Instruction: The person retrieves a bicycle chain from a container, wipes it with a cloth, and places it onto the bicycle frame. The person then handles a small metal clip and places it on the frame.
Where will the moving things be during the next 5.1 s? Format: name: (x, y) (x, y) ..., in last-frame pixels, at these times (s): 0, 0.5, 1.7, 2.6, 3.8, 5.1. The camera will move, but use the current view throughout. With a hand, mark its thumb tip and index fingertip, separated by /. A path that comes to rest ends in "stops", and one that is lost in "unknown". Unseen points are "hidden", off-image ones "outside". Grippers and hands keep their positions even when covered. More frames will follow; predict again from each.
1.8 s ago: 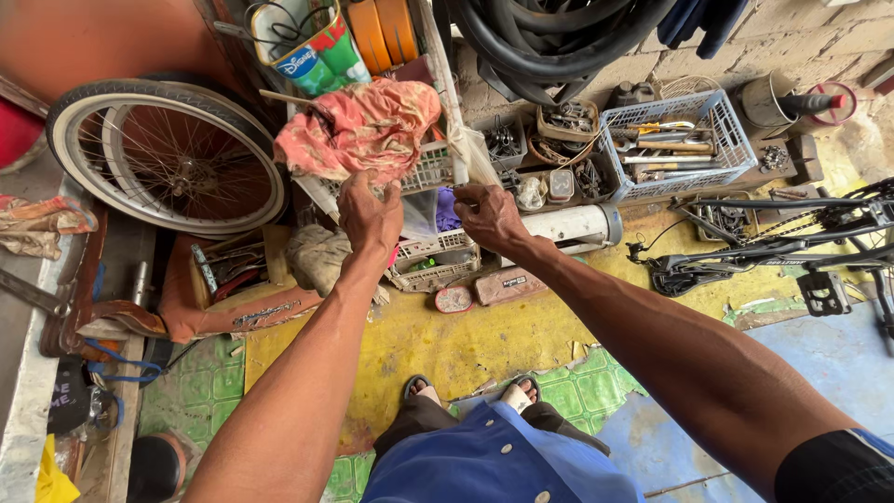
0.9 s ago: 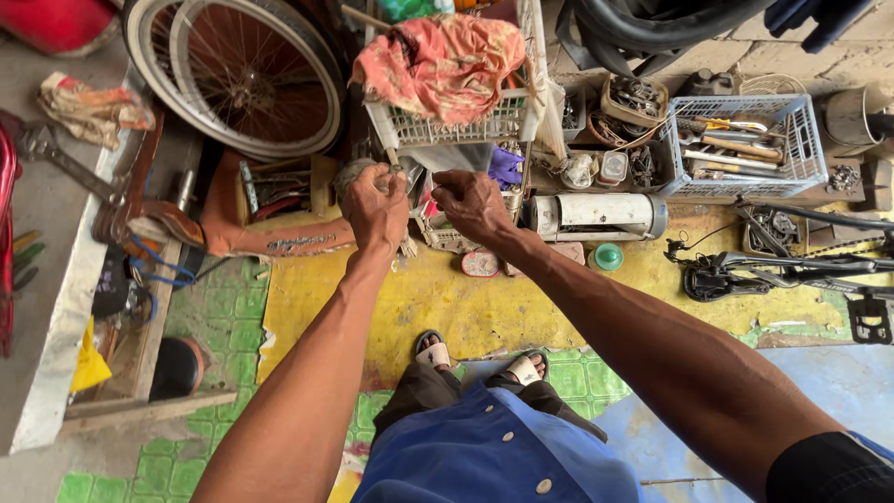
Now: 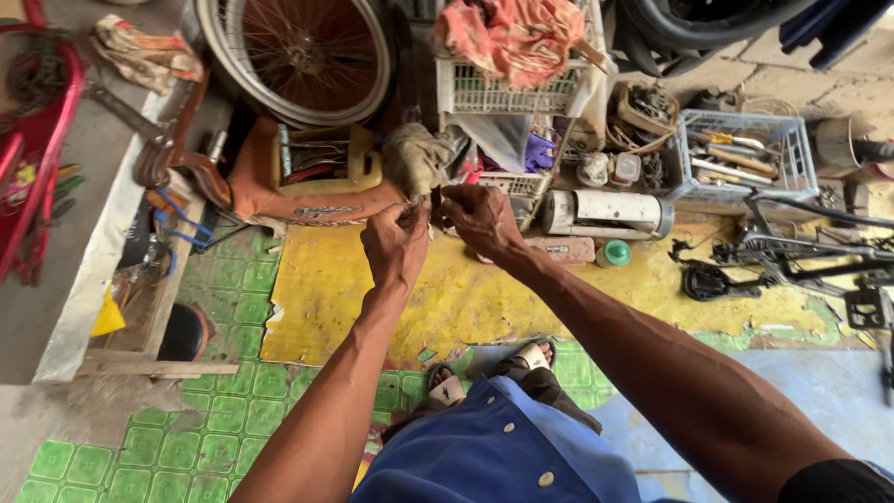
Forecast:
small metal clip: (426, 203) (379, 237) (430, 252) (442, 234) (564, 148) outside
left hand: (428, 201)/(422, 216) (378, 233)/(375, 245) (428, 254)/(422, 268) (442, 232)/(439, 249) (570, 144)/(549, 157) outside
right hand: (449, 203)/(444, 198) (396, 236)/(394, 225) (456, 239)/(446, 226) (479, 208)/(468, 195) (615, 143)/(611, 133) outside

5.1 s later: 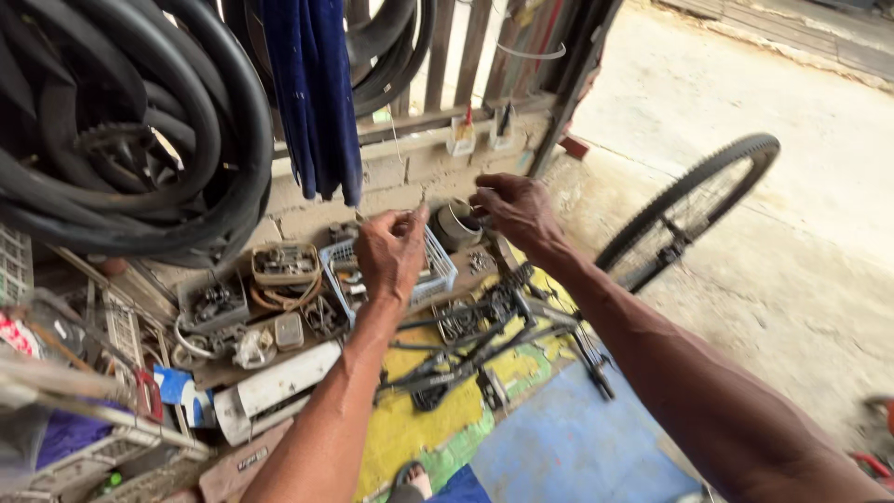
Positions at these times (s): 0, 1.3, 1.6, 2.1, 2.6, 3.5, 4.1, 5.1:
small metal clip: (418, 211) (455, 110) (439, 119) (443, 119) hidden hidden hidden hidden
left hand: (422, 205)/(416, 223) (468, 101)/(454, 119) (451, 110)/(437, 129) (455, 110)/(441, 129) (470, 98)/(454, 117) outside unknown
right hand: (479, 188)/(477, 176) outside outside outside (480, 5)/(480, 8) outside unknown

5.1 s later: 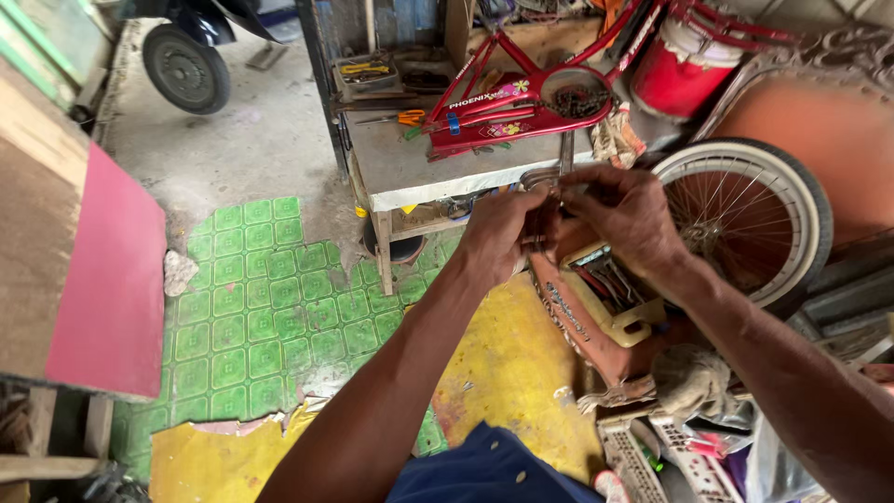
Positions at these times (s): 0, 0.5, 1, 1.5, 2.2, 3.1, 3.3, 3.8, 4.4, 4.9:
coil of thin metal wire: (553, 210) (574, 93) outside outside outside outside outside outside outside outside
left hand: (540, 185)/(553, 197) (549, 51)/(553, 72) outside outside outside outside outside outside outside outside
right hand: (566, 200)/(564, 186) (583, 56)/(578, 56) outside outside outside outside outside outside outside outside/(578, 1)

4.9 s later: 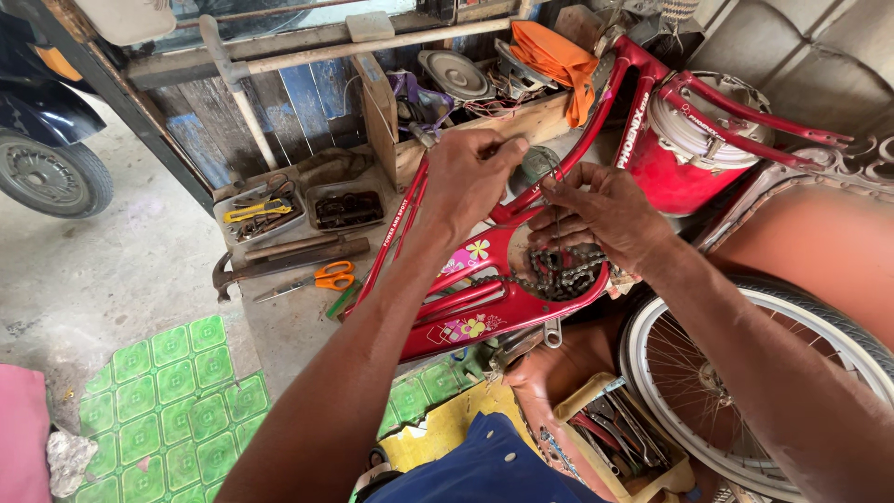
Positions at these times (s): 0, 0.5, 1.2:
left hand: (525, 141)/(520, 162) (543, 159)/(535, 181) (482, 151)/(479, 168)
right hand: (549, 182)/(557, 197) (548, 195)/(552, 198) (573, 168)/(569, 177)

